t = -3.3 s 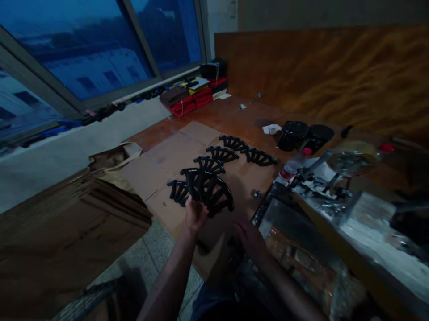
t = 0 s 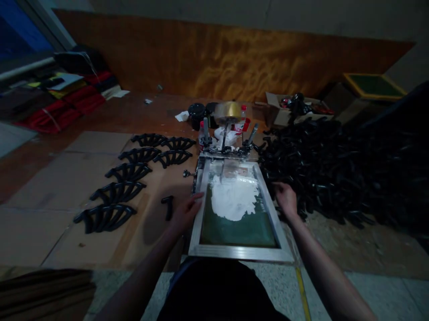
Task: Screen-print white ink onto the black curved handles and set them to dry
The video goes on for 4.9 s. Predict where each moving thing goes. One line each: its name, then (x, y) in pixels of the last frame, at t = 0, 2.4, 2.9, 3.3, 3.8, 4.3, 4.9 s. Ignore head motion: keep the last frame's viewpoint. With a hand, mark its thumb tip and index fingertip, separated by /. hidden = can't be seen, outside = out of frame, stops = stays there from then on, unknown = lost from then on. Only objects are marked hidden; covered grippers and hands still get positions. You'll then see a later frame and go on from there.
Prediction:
aluminium screen-printing frame: (236, 205) (249, 165) (249, 165) (248, 192) (231, 205) stops
small ink squeegee: (231, 170) (231, 170) (231, 170) (231, 170) (222, 181) (228, 181) (225, 210)
black curved handle: hidden (268, 216) (223, 204) hidden hidden hidden hidden
right hand: (270, 181)/(267, 177) (274, 216)/(265, 212) (232, 208)/(222, 202) unknown

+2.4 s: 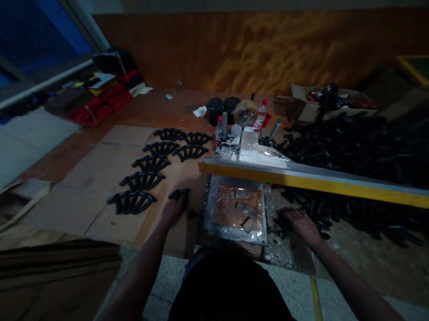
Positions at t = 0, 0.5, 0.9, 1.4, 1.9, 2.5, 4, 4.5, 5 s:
aluminium screen-printing frame: (268, 166) (268, 166) (265, 192) (245, 203) (245, 203) (244, 204) (262, 170) stops
small ink squeegee: (249, 143) (249, 143) (249, 143) (238, 178) (245, 179) (240, 209) (247, 145) stops
black curved handle: (284, 219) (237, 201) hidden hidden hidden hidden (221, 211) (212, 209) (199, 206)
right hand: (292, 220)/(281, 214) (246, 207)/(236, 200) unknown

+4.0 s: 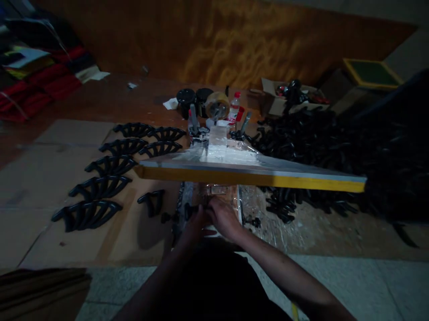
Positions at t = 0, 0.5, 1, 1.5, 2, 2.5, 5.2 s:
aluminium screen-printing frame: (231, 166) (231, 166) (231, 166) (234, 161) (234, 160) (229, 199) (238, 161)
black curved handle: (196, 210) (179, 209) (161, 208) (141, 207) stops
black curved handle: hidden hidden (236, 192) (217, 200) (217, 197) hidden (132, 213)
right hand: (210, 208)/(210, 207) (262, 183)/(260, 174) (241, 201)/(243, 193) (219, 205)/(221, 199) (223, 197)/(224, 194) (265, 169)/(259, 170) (244, 189)/(244, 186)

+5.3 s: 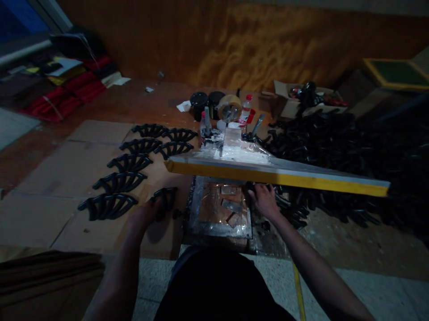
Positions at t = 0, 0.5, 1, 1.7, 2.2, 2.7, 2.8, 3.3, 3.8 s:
aluminium screen-printing frame: (248, 163) (249, 159) (237, 198) (232, 198) (231, 200) (248, 163) (242, 158) stops
small ink squeegee: (233, 140) (233, 140) (233, 140) (226, 200) (220, 173) (234, 138) stops
black curved handle: (256, 187) (226, 198) hidden hidden hidden (228, 198) (226, 197) (163, 222) (140, 220)
left hand: (161, 201)/(156, 207) (182, 152)/(191, 151) (199, 199)/(201, 191) (203, 203)/(201, 194) (203, 202)/(199, 191) (192, 153)/(199, 150) (201, 173)/(207, 177) (159, 217)/(164, 221) (147, 218)/(150, 225)
right hand: (251, 192)/(252, 188) (231, 202)/(224, 195) (263, 179)/(261, 179) (231, 207)/(228, 207) (225, 179)/(222, 164) (239, 196)/(242, 194) (234, 200)/(235, 196) (168, 220)/(170, 217) (168, 208)/(163, 204)

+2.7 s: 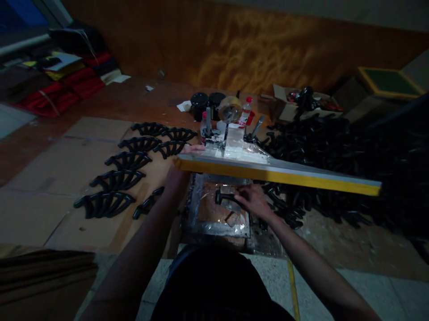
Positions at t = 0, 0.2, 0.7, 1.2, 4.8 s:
black curved handle: (227, 197) (225, 197) (162, 221) (138, 219) hidden
left hand: (195, 151)/(201, 149) (202, 171)/(207, 175) (157, 215)/(163, 220) (145, 216)/(148, 224) unknown
right hand: (238, 195)/(241, 193) (233, 199)/(233, 196) (167, 218)/(169, 216) (166, 207)/(161, 203) unknown

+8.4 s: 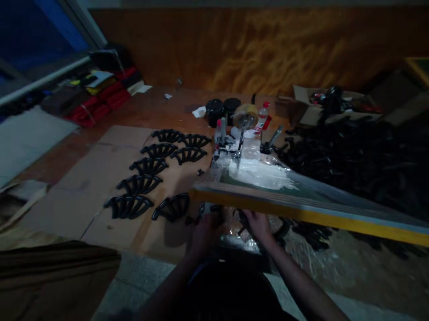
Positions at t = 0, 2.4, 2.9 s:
right hand: (242, 210)/(238, 207) (275, 187)/(270, 179) (312, 183)/(312, 181)

